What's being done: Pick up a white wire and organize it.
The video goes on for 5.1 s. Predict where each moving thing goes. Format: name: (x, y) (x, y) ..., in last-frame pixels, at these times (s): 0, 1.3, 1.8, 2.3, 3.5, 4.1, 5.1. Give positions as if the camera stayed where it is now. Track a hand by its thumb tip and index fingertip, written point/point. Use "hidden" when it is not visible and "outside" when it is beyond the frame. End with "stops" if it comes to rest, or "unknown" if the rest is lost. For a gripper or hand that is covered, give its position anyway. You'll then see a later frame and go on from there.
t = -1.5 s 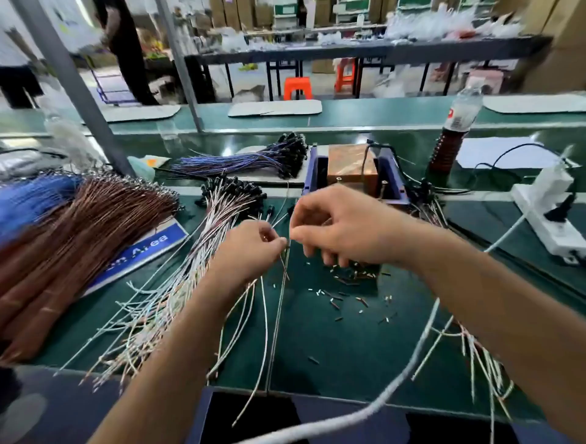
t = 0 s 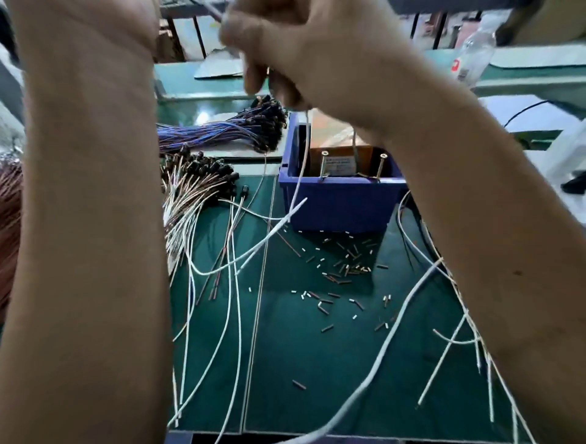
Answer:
white and brown wire with bulb: hidden hidden (276, 245) (318, 272) (354, 235) (346, 244) (335, 264)

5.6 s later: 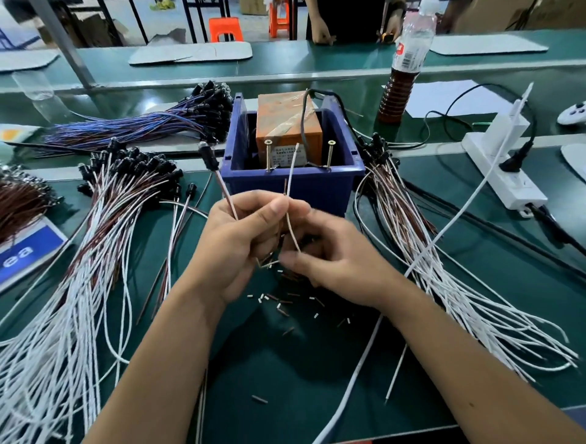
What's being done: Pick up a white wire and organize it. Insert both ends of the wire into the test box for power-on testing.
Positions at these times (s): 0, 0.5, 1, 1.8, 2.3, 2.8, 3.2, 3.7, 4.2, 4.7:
white and brown wire with bulb: (269, 265) (304, 347) (282, 370) (311, 317) (299, 277) (300, 259) (298, 265) (297, 270) (295, 264) (290, 232)
left hand: (285, 206)/(300, 212) (308, 251)/(311, 259) (305, 241)/(310, 251) (289, 205)/(304, 207) (274, 184)/(279, 184) (255, 183)/(258, 181) (257, 180)/(257, 181) (262, 178)/(264, 178) stops
right hand: (284, 252)/(277, 228) (320, 205)/(312, 214) (306, 220)/(301, 230) (295, 233)/(300, 247) (350, 191)/(341, 170) (359, 167)/(349, 161) (354, 179)/(347, 164) (346, 180)/(340, 164) (351, 176)/(342, 164) (373, 156)/(372, 141)

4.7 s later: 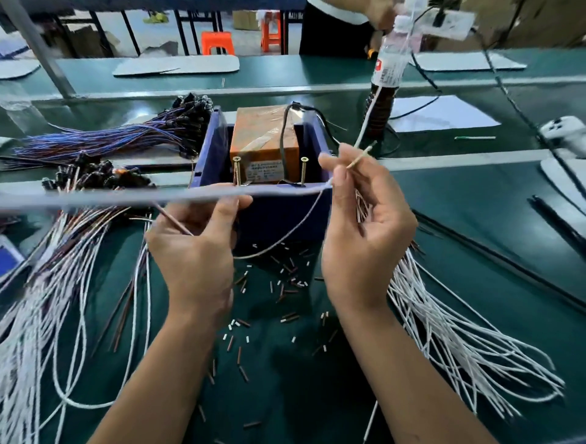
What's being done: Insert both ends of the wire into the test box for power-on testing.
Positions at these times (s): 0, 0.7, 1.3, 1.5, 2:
white and brown wire with bulb: (261, 253) (281, 277) (355, 240) (424, 169) (429, 248)
left hand: (231, 194)/(234, 194) (236, 207)/(262, 220) (306, 145)/(367, 176) (393, 106)/(435, 159) (417, 208)/(411, 228)
right hand: (347, 173)/(346, 157) (338, 200)/(350, 174) (351, 179)/(345, 172) (440, 173)/(425, 186) (449, 254)/(458, 281)

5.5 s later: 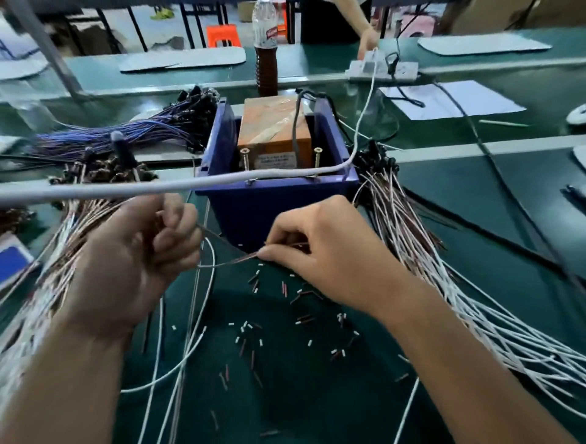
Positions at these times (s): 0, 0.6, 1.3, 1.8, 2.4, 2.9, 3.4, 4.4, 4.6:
white and brown wire with bulb: (229, 263) (275, 249) (283, 257) (249, 242) (237, 328) (238, 323) (240, 373) (262, 414) (278, 395)
left hand: (177, 196)/(167, 228) (274, 260)/(274, 256) (274, 266)/(274, 264) (247, 251)/(241, 249) (267, 278)/(263, 277) (260, 273)/(254, 269) (276, 283)/(271, 278) (291, 273)/(280, 270) (284, 252)/(280, 256)
right hand: (260, 250)/(272, 253) (280, 240)/(282, 243) (281, 240)/(285, 246) (290, 234)/(307, 246) (281, 262)/(287, 265) (325, 216)/(322, 232) (298, 238)/(301, 243) (302, 223)/(304, 234) (294, 248)/(297, 254)

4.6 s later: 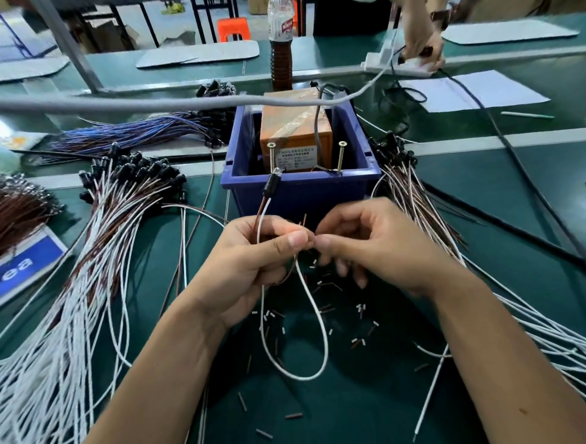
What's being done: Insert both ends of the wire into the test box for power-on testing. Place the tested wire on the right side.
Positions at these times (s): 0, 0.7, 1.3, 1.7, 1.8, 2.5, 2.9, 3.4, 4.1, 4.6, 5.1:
white and brown wire with bulb: (304, 378) (307, 314) (311, 292) (312, 294) (312, 296) (312, 294) (313, 292) (315, 292) (477, 193) (543, 190) (438, 234)
left hand: (309, 243)/(305, 246) (286, 207)/(290, 208) (268, 180)/(266, 193) (265, 177)/(268, 186) (263, 183)/(269, 187) (265, 181)/(274, 182) (267, 179)/(273, 180) (273, 188)/(277, 189) (432, 161)/(474, 169) (442, 126)/(491, 146) (407, 183)/(393, 170)
right hand: (316, 240)/(319, 246) (319, 205)/(320, 217) (362, 183)/(363, 157) (366, 190)/(357, 175) (365, 192)/(354, 177) (362, 194)/(351, 178) (361, 193)/(350, 179) (372, 188)/(359, 174) (499, 154)/(476, 154) outside/(572, 197) (429, 249)/(443, 254)

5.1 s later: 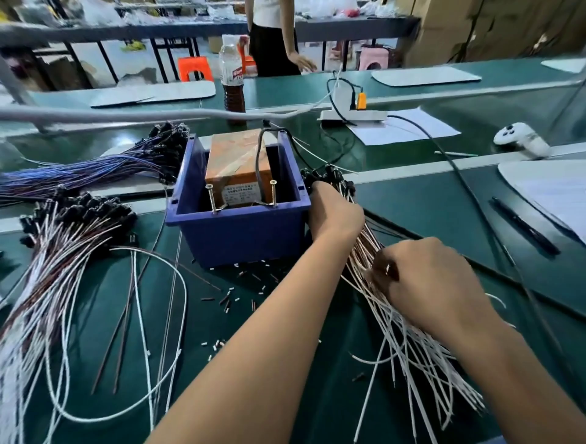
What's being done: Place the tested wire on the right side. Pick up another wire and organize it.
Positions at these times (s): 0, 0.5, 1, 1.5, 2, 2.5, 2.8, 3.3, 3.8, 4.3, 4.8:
white and brown wire with bulb: hidden hidden (162, 264) (144, 281) (131, 219) (199, 255) (234, 248) (248, 265) (239, 257) (219, 280) (199, 329)
left hand: (343, 208)/(332, 198) (321, 241)/(346, 237) (144, 253)/(147, 256) (140, 242)/(134, 255) (54, 160)/(65, 162) (164, 203)/(150, 231) (238, 261)/(229, 245) (276, 291)/(262, 283) (272, 283)/(269, 276) (215, 242)/(229, 247) (123, 189)/(146, 239)
right hand: (361, 267)/(374, 269) (333, 284)/(332, 279) (167, 281)/(167, 282) (156, 293)/(146, 270) (141, 220)/(139, 243) (220, 232)/(230, 237) (218, 228)/(232, 223) (239, 237)/(248, 241) (240, 219)/(246, 217) (259, 187)/(264, 176) (191, 259)/(219, 259)

